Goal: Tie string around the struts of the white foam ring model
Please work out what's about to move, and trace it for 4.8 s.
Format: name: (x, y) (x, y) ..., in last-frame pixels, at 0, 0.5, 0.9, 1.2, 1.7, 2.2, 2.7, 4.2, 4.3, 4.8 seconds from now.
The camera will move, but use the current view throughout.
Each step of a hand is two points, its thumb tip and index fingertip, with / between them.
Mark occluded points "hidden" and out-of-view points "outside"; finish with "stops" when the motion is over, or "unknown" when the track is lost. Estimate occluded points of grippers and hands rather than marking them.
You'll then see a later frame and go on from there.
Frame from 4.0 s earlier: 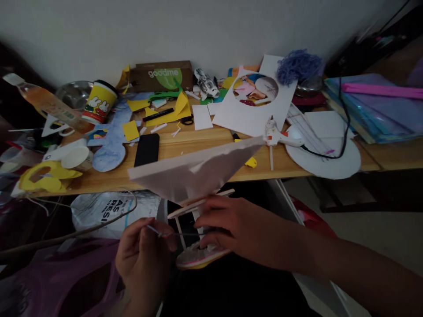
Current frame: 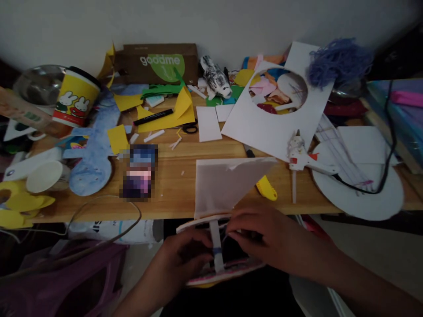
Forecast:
white foam ring model: (215, 217) (215, 214) (217, 210) (218, 210) (217, 210) (214, 209) (210, 212) (213, 222) (214, 226) (209, 253)
piece of blue string: (217, 250) (218, 247) (220, 245) (219, 245) (217, 245) (216, 244) (212, 246) hidden hidden (219, 294)
left hand: (211, 256)/(211, 249) (205, 253)/(217, 250) (208, 248)/(217, 248) (206, 246)/(214, 252) (212, 244)/(220, 250) (210, 245)/(218, 252) (203, 250)/(214, 247) (211, 267)/(215, 268) (210, 273)/(215, 272) (204, 298)/(208, 302)
right hand: (234, 236)/(224, 237) (240, 247)/(234, 244) (231, 249)/(225, 235) (222, 264)/(217, 241) (221, 261)/(221, 246) (219, 250)/(217, 246) (218, 255)/(220, 253) (229, 275)/(228, 268) (228, 282)/(229, 275) (237, 302)/(230, 288)

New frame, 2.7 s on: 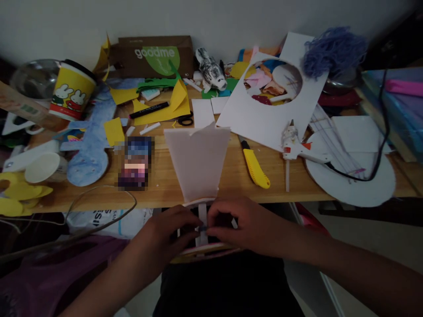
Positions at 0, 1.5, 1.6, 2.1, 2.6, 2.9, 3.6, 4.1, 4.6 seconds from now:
white foam ring model: (202, 197) (205, 206) (205, 209) (198, 231) (195, 244) (188, 257) (201, 251) (206, 247) (212, 246)
piece of blue string: (203, 228) hidden hidden (207, 270) (207, 295) (206, 308) (211, 293) (218, 294) (221, 299)
left hand: (195, 233)/(205, 229) (202, 249)/(206, 249) (201, 254)/(205, 253) (194, 273)/(198, 278) (194, 297)/(207, 296) outside/(215, 302) (207, 296)/(214, 299) (208, 299)/(213, 305) (209, 294)/(209, 299)
right hand: (208, 234)/(210, 234) (218, 254)/(217, 248) (217, 260)/(218, 253) (223, 275)/(218, 264) outside/(209, 306) outside (231, 290)/(212, 297) (224, 283)/(214, 294) (221, 284)/(214, 290)

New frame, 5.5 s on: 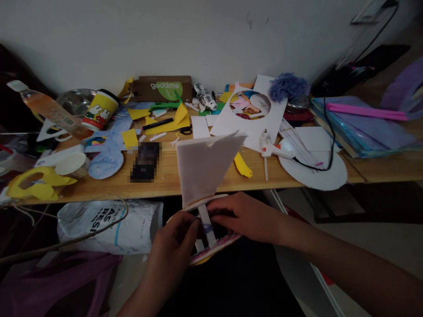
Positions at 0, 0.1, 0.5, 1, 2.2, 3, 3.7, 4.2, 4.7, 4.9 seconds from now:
white foam ring model: (201, 198) (200, 198) (197, 199) (195, 200) (192, 206) (197, 212) (195, 210) stops
piece of blue string: (208, 228) (207, 229) (206, 230) (202, 230) (201, 234) (199, 235) (195, 241) (197, 238) (196, 235) (197, 232)
left hand: (197, 222)/(199, 226) (200, 222)/(205, 226) (205, 228)/(215, 227) (205, 228)/(214, 227) (197, 233)/(202, 224) (188, 237)/(193, 239) (195, 231)/(197, 236) (197, 239)/(198, 234) (196, 237)/(196, 236) (192, 233)/(197, 233)
right hand: (215, 220)/(199, 219) (212, 221)/(197, 221) (205, 226)/(189, 223) (206, 226)/(197, 222) (209, 221)/(204, 225) (207, 224)/(203, 230) (196, 247)/(200, 242) (200, 238)/(195, 242) (202, 238)/(193, 241) (203, 234)/(193, 236)

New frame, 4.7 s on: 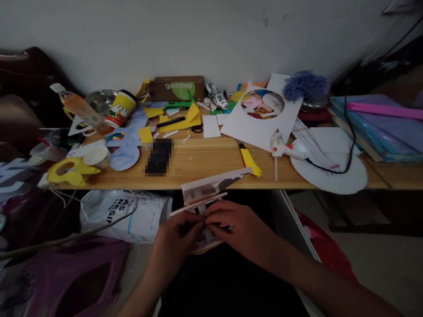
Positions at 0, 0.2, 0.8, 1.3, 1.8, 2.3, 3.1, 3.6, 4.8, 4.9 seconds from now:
left hand: (204, 225)/(205, 225) (201, 222)/(205, 222) (202, 221)/(204, 220) (200, 219)/(200, 220) (200, 218)/(200, 219) (203, 218)/(203, 220) (205, 224)/(207, 225) (206, 224)/(204, 212) (199, 221)/(209, 218) (198, 219)/(206, 219)
right hand: (210, 226)/(202, 227) (211, 223)/(202, 223) (211, 221)/(201, 213) (211, 220)/(204, 218) (214, 221)/(206, 220) (214, 225)/(208, 223) (213, 227)/(208, 223) (215, 218)/(213, 219) (225, 212)/(212, 209) (215, 225)/(203, 217)

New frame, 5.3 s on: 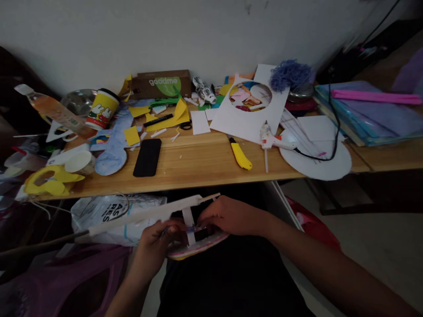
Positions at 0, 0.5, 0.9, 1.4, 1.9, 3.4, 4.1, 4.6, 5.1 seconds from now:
white foam ring model: (187, 216) (186, 214) (187, 198) (187, 192) (194, 192) hidden hidden (199, 182) (202, 182)
piece of blue string: (190, 229) (188, 227) (190, 218) (189, 212) (196, 213) hidden hidden (198, 197) (201, 198)
black-handled scissors: (182, 126) (182, 126) (182, 126) (182, 126) (182, 126) (177, 127) (191, 133) (252, 154) (226, 191)
left hand: (180, 223)/(183, 231) (175, 226)/(181, 233) (177, 222)/(179, 220) (182, 232)/(181, 209) (190, 213)/(195, 210) unknown
right hand: (208, 221)/(197, 235) (208, 222)/(205, 235) (213, 217)/(197, 206) (215, 225)/(203, 214) (270, 152)/(268, 147) (178, 125)/(179, 119) (196, 134)/(196, 132) (264, 164)/(260, 160) (241, 200)/(241, 192)

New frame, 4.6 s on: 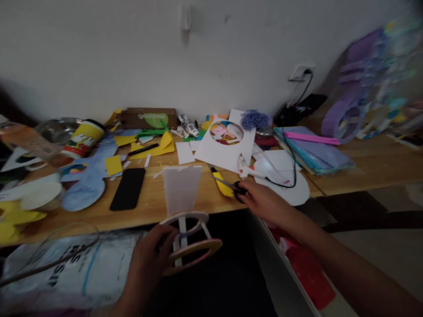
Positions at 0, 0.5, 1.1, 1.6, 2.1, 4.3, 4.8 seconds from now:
black-handled scissors: (233, 187) (210, 225) (212, 231) (213, 232) (213, 234) (181, 169) (181, 169)
left hand: (172, 235)/(174, 235) (172, 234)/(177, 236) (177, 235)/(182, 238) stops
right hand: (242, 197)/(239, 193) (225, 235)/(224, 227) (223, 236)/(222, 231) (225, 236)/(224, 231) (225, 238)/(223, 232) (259, 136)/(260, 134) (289, 111)/(290, 120)

